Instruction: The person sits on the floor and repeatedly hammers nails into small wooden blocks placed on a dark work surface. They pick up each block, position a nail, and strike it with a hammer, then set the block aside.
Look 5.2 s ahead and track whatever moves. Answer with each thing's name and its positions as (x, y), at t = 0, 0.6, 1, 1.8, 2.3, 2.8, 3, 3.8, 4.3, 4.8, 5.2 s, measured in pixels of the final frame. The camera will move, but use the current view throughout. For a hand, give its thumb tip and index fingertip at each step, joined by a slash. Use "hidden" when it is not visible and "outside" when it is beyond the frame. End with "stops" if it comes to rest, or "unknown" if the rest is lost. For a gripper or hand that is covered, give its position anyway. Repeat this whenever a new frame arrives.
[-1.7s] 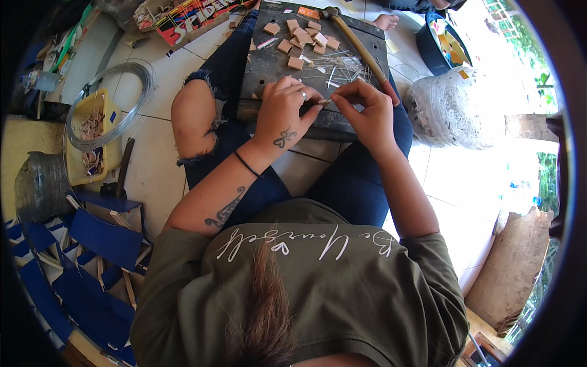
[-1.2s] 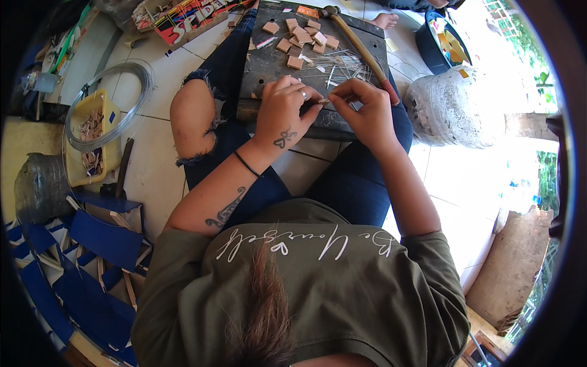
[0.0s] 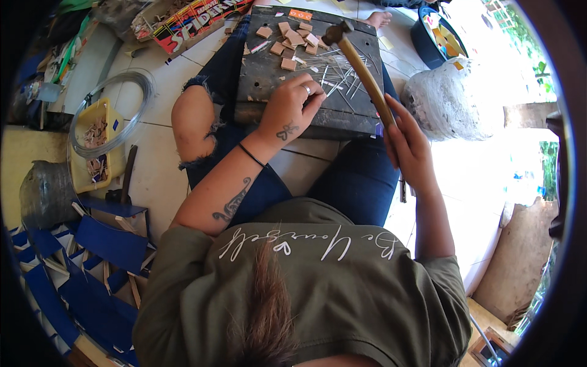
wooden-handled hammer: (364, 73) (367, 112) (376, 111) (372, 118) (398, 80) (352, 37) (347, 35) stops
small wooden block: (264, 32) (264, 32) (264, 32) (264, 32) (264, 32) (264, 32) (264, 32) (263, 31) (289, 56) (308, 90) (308, 92)
thin metal nail: hidden hidden hidden hidden hidden hidden hidden (334, 59) (348, 55) (321, 82) (320, 86)
left hand: (322, 98)/(319, 98) (320, 98)/(317, 99) (319, 97)/(316, 97) (320, 97)/(315, 97) (321, 98)/(317, 96) (189, 98)/(189, 96) (110, 108)/(113, 107) (260, 33)/(265, 17) (290, 62)/(289, 56) (314, 94)/(311, 91) (315, 95)/(310, 92)
right hand: (389, 128)/(384, 104) (396, 169)/(393, 134) (397, 172)/(396, 137) (394, 174)/(392, 139) (403, 129)/(405, 100) (362, 70)/(363, 51) (352, 63)/(353, 43) (336, 60)/(340, 57) (352, 53)/(349, 51) (323, 78)/(327, 73) (323, 81)/(328, 77)

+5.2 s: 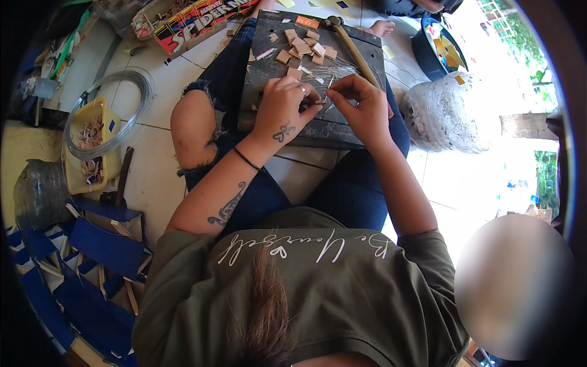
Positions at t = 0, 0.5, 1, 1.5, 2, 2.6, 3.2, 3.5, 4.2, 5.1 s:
wooden-handled hammer: (360, 60) (360, 60) (363, 61) (368, 76) (372, 128) (380, 125) (378, 126) (377, 126) (363, 60) (357, 55)
small wooden block: (313, 104) (313, 103) hidden hidden hidden hidden hidden hidden (228, 108) hidden
left hand: (319, 106)/(315, 103) (319, 106)/(314, 101) (327, 98)/(321, 98) (324, 97)/(319, 97) (323, 96)/(317, 96) (323, 97)/(317, 97) (321, 95)/(316, 96) (321, 97)/(315, 98) (217, 103)/(216, 104) (105, 123)/(109, 119)
right hand: (328, 93)/(334, 89) (327, 94)/(332, 90) (357, 75)/(370, 60) (378, 106)/(371, 88) (390, 173)/(392, 138) (390, 173)/(394, 140) (386, 171)/(389, 139) (387, 174)/(390, 142) (369, 82)/(371, 66) (347, 84)/(347, 64)

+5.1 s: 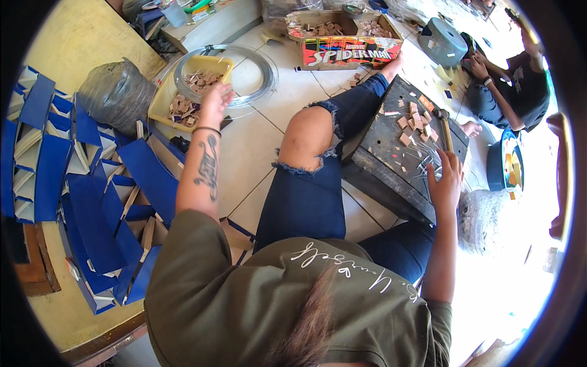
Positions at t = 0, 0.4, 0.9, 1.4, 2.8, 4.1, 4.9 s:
wooden-handled hammer: (449, 145) (449, 145) (449, 145) (449, 145) (449, 145) (453, 157) (447, 205)
small wooden block: (414, 107) (414, 107) (412, 106) (410, 104) (406, 175) hidden hidden
thin metal nail: hidden hidden (438, 155) (435, 157) (415, 175) stops
left hand: (221, 82)/(225, 82) (352, 100)/(354, 84) (409, 110)/(410, 94) (409, 113)/(410, 106) (405, 180)/(406, 175) (415, 176)/(410, 174) (415, 175)/(411, 172)
right hand: (433, 165)/(439, 150) (430, 155)/(433, 153) (445, 156)/(443, 154) (440, 155)/(439, 154) (419, 176)/(423, 172) (449, 179)/(451, 174) (433, 257)/(448, 231)

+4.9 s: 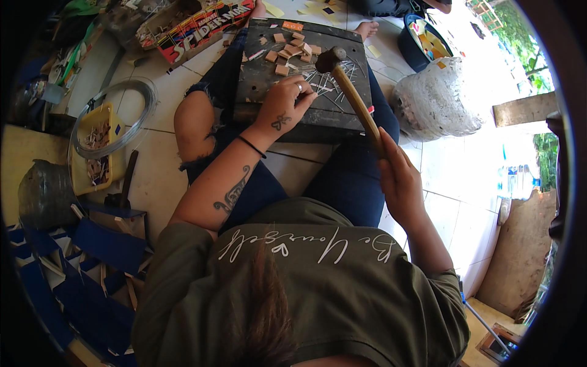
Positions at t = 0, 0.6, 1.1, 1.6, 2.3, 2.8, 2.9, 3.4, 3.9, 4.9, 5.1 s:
wooden-handled hammer: (358, 105) (351, 116) (352, 116) (350, 51) (339, 47) stops
small wooden block: (279, 38) (279, 38) (279, 38) (279, 38) (279, 38) (279, 38) (279, 38) (290, 67) (303, 104) (304, 107) (302, 102)
thin metal nail: hidden hidden hidden hidden hidden hidden hidden (331, 78) (323, 91) (311, 103) (308, 98)
left hand: (314, 97)/(308, 97) (314, 97)/(307, 97) (313, 97)/(307, 98) (265, 86)/(264, 88) (113, 116)/(117, 114) (237, 58)/(236, 50) (249, 54)/(248, 46) (282, 40)/(275, 35) (308, 109)/(306, 103) (308, 110)/(304, 105) (312, 105)/(307, 102)
right hand: (380, 164)/(379, 130) (376, 161)/(373, 129) (377, 158)/(374, 128) (362, 75)/(360, 57) (340, 74)/(337, 52) (329, 64)/(329, 62) (336, 61)/(336, 59) (333, 79)/(334, 73) (330, 87)/(331, 84) (313, 100)/(315, 95) (314, 97)/(315, 92)

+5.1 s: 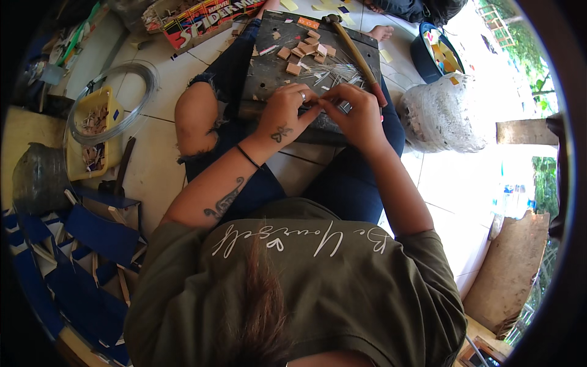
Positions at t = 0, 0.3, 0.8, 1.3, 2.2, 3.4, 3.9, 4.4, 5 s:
wooden-handled hammer: (360, 57) (359, 58) (369, 86) (357, 125) (366, 123) (368, 118) (380, 96) (352, 47) (353, 52)
small wooden block: (312, 105) hidden hidden hidden hidden hidden hidden (193, 93) hidden
left hand: (321, 108)/(317, 105) (321, 106)/(316, 107) (321, 106)/(316, 106) (320, 104)/(315, 105) (319, 104)/(315, 105) (320, 107)/(315, 107) (320, 107)/(317, 107) (181, 87)/(185, 89) (85, 111)/(92, 111)
right hand: (324, 101)/(326, 96) (362, 70)/(375, 59) (384, 117)/(372, 105) (387, 177)/(384, 146) (387, 175)/(387, 145) (390, 174)/(390, 145) (397, 151)/(396, 123) (362, 68)/(366, 53) (349, 81)/(348, 69)

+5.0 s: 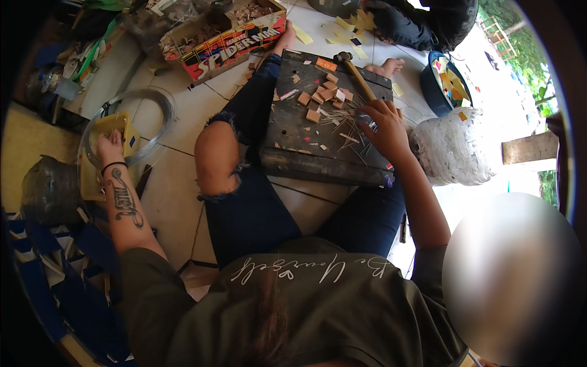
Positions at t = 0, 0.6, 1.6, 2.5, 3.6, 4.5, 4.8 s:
small wooden block: (305, 98) (304, 99) (335, 158) (333, 155) (335, 157) stops
thin metal nail: hidden (372, 110) (345, 156) (339, 150) (343, 151) (346, 159) (343, 153)
left hand: (100, 132)/(107, 132) (299, 106)/(304, 89) (336, 162)/(334, 157) (338, 158)/(335, 155) (337, 162)/(337, 150) (340, 163)/(332, 156) (344, 162)/(338, 156)
right hand: (364, 124)/(363, 111) (371, 114)/(370, 109) (348, 154)/(352, 150) (342, 153)/(346, 150) (348, 149)/(349, 143) (350, 156)/(352, 152) (346, 158)/(350, 154)

